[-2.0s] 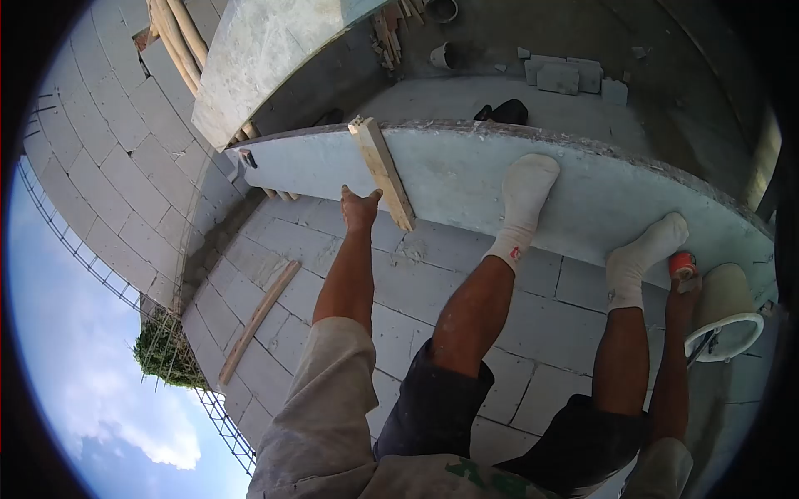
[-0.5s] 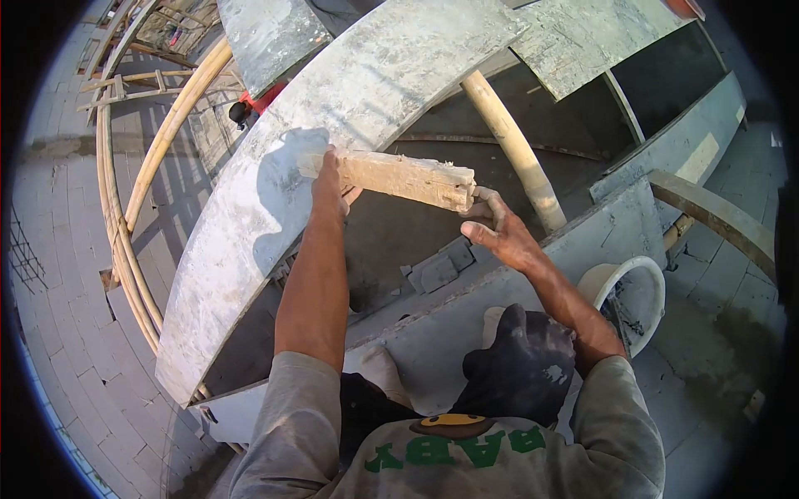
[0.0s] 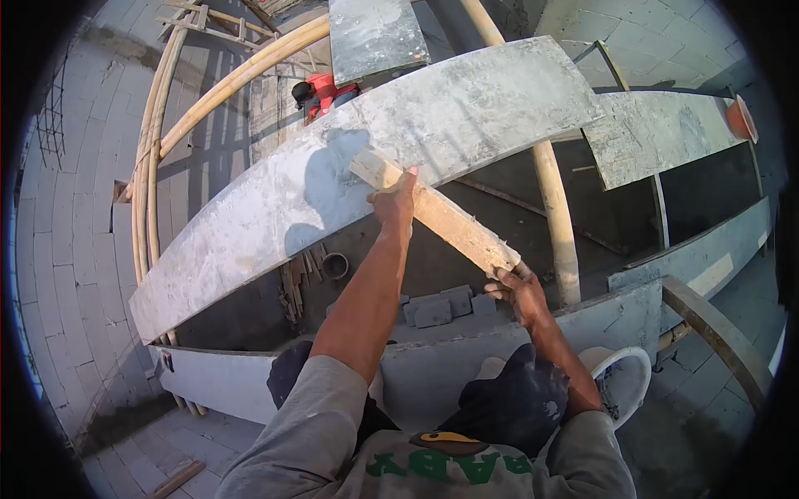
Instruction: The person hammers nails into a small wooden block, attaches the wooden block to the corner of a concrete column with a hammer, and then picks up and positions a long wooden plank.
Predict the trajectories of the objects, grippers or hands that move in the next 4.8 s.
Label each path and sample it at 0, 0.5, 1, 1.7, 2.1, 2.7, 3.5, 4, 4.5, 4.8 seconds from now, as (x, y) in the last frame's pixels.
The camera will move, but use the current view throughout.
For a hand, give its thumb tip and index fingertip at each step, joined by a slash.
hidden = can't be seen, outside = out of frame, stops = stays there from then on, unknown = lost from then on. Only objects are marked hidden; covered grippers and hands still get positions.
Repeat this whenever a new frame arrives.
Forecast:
small wooden block: (437, 213) (458, 172) (556, 225) (569, 290) (532, 228) (309, 156) (311, 161) (325, 164) (328, 172) (318, 174)
claw hammer: hidden hidden (618, 402) (601, 393) (654, 397) (492, 226) (144, 157) hidden (44, 237) (372, 188)
left hand: (410, 171)/(378, 191) (468, 190)/(431, 151) (512, 216)/(495, 162) (534, 280)/(522, 205) (519, 252)/(483, 175) (387, 163)/(346, 129) (394, 176)/(355, 126) (400, 177)/(360, 127) (404, 188)/(365, 135) (401, 181)/(354, 131)
right hand: (499, 269)/(496, 259) (502, 286)/(505, 284) (650, 370)/(650, 365) (600, 404)/(609, 399) (636, 407)/(634, 408) (501, 258)/(515, 267) (284, 179)/(353, 115) unknown

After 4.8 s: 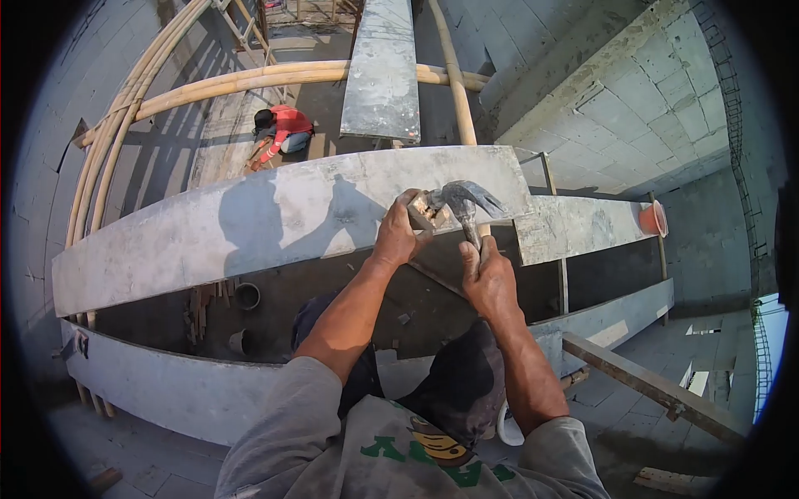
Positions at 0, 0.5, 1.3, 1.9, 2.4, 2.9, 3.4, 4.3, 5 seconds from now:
small wooden block: (424, 212) (425, 209) (426, 207) (425, 204) (393, 215) (431, 227) (450, 241) (498, 278) (538, 332)
claw hammer: (469, 230) (510, 226) (523, 223) (473, 247) (523, 300) hidden hidden hidden hidden
left hand: (429, 230)/(414, 189) (431, 227)/(414, 188) (430, 229)/(416, 190) (433, 232)/(419, 190) (386, 176)/(344, 166) (370, 172)/(384, 178) (405, 192)/(424, 192) (453, 219)/(446, 217) (504, 328)/(509, 281)
right hand: (462, 243)/(477, 247) (508, 232)/(491, 250) (504, 240)/(511, 239) (463, 262)/(479, 261) (519, 311)/(518, 327) (472, 395)/(465, 405) (465, 393)/(457, 400) (549, 319)/(543, 312) (550, 333)/(558, 325)

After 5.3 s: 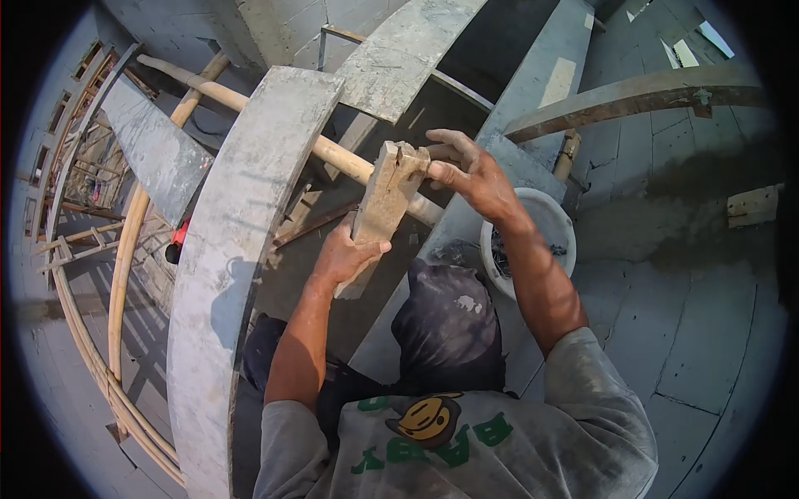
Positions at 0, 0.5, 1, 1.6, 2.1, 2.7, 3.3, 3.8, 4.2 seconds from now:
small wooden block: (381, 212) (328, 226) (312, 225) (311, 226) (298, 228) (297, 229) (299, 229) (300, 227) (307, 221)
left hand: (390, 246)/(371, 220) (330, 208)/(324, 205) (304, 205)/(299, 208) (299, 203)/(297, 209) (280, 210)/(283, 214) (283, 214)/(283, 215) (284, 212)/(290, 215) (286, 209)/(293, 214) (297, 205)/(293, 210)
right hand: (432, 166)/(431, 141) (527, 228)/(528, 225) (516, 233)/(517, 228) (523, 248)/(518, 237) (508, 238)/(512, 239) (499, 248)/(500, 252) (519, 226)/(519, 226) (517, 231)/(515, 229) (504, 270)/(501, 267)

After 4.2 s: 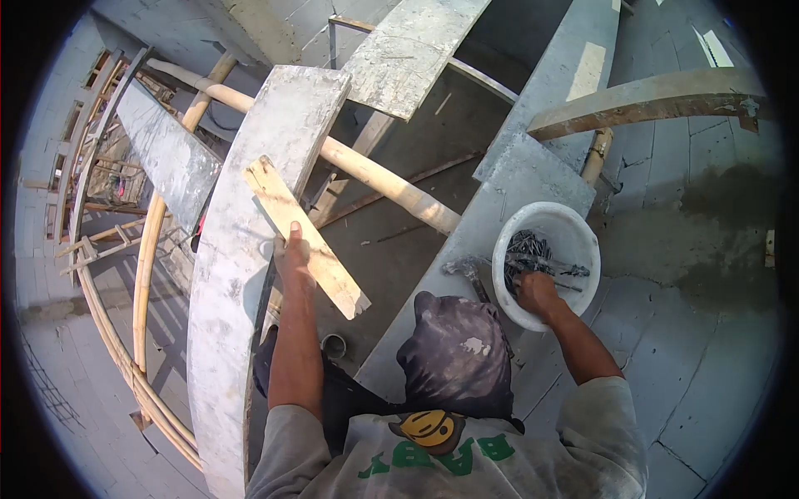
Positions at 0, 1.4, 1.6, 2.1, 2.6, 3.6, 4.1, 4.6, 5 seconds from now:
small wooden block: (307, 240) (242, 288) (250, 286) (241, 298) (225, 285) (238, 292) (245, 294) (255, 297) (244, 296)
claw hammer: (478, 291) (478, 291) (478, 291) (478, 291) (478, 291) (478, 291) (478, 291) (493, 289) (507, 279)
few metal nails: hidden hidden (485, 245) (284, 273) (210, 281) stops
left hand: (295, 225)/(294, 228) (226, 282)/(225, 283) (232, 283)/(235, 283) (231, 293)/(220, 289) (228, 285)/(216, 284) (217, 277)/(215, 279) (215, 273)/(218, 271) (219, 269)/(225, 275) (215, 272)/(212, 272)
right hand: (520, 289)/(517, 285) (514, 277)/(530, 255) (476, 267)/(490, 240) (276, 276)/(289, 276) (201, 275)/(211, 277) (202, 286)/(211, 281) (345, 275)/(354, 264) (486, 305)/(500, 298) (496, 293)/(507, 290)

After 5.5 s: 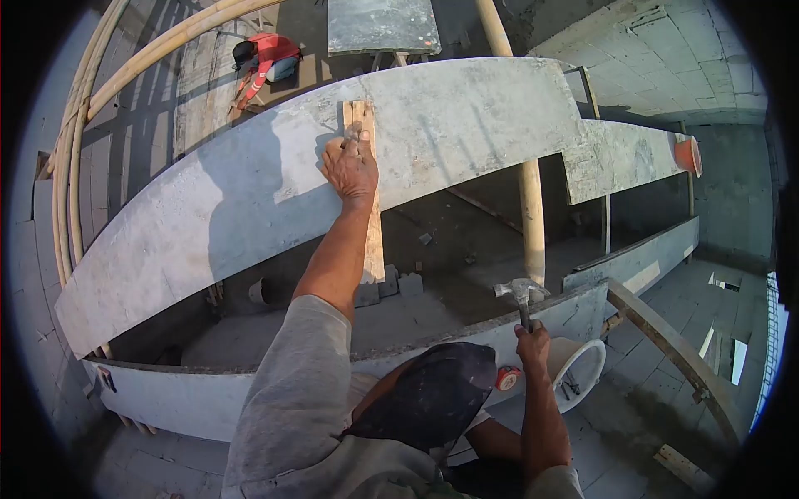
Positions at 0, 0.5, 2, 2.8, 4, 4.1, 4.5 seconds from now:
small wooden block: (370, 190) (365, 185) (367, 188) (371, 173) (371, 184) stops
claw hammer: (524, 314) (444, 234) (455, 272) (468, 189) (400, 166) (405, 165) (476, 245)
few metal nails: (343, 137) (351, 139) (354, 138) (365, 138) (355, 140) stops
left hand: (366, 135)/(358, 127) (364, 145)/(357, 140) (361, 144)/(357, 125) (364, 155)/(357, 139) (366, 153)/(357, 128) (364, 152)/(355, 130) (361, 142)/(355, 125)
right hand: (517, 330)/(524, 330) (462, 295)/(474, 289) (463, 319)/(472, 308) (448, 258)/(457, 269) (410, 203)/(418, 227) (412, 206)/(419, 231) (489, 279)/(497, 280)

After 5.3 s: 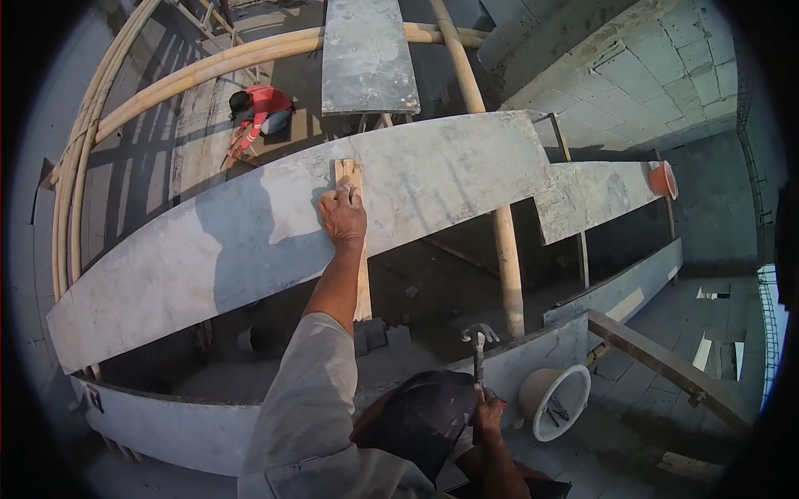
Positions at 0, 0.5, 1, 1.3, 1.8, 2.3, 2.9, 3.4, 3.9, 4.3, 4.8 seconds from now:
claw hammer: (479, 364) (467, 348) (454, 356) (453, 355) (455, 355) (459, 352) (454, 324) (401, 258) (431, 259) (419, 249) (386, 259)
few metal nails: (345, 191) (344, 193) (349, 187) (351, 207) (332, 189) (346, 227) (350, 232) (356, 229) stops
left hand: (356, 194)/(346, 185) (364, 201)/(348, 182) (355, 193)/(353, 187) (360, 205)/(358, 197) (345, 188)/(343, 189) (361, 225)/(357, 224) (363, 228)/(358, 228) (364, 231)/(358, 226) (365, 230)/(361, 228) (364, 228)/(360, 227) (362, 234)/(359, 232)
right hand: (476, 387)/(473, 399) (466, 379)/(470, 387) (455, 398)/(453, 391) (452, 399)/(449, 393) (451, 397)/(449, 391) (454, 391)/(454, 389) (456, 357)/(459, 368) (408, 297)/(414, 308) (416, 305)/(415, 311) (424, 297)/(418, 310) (400, 296)/(403, 313)

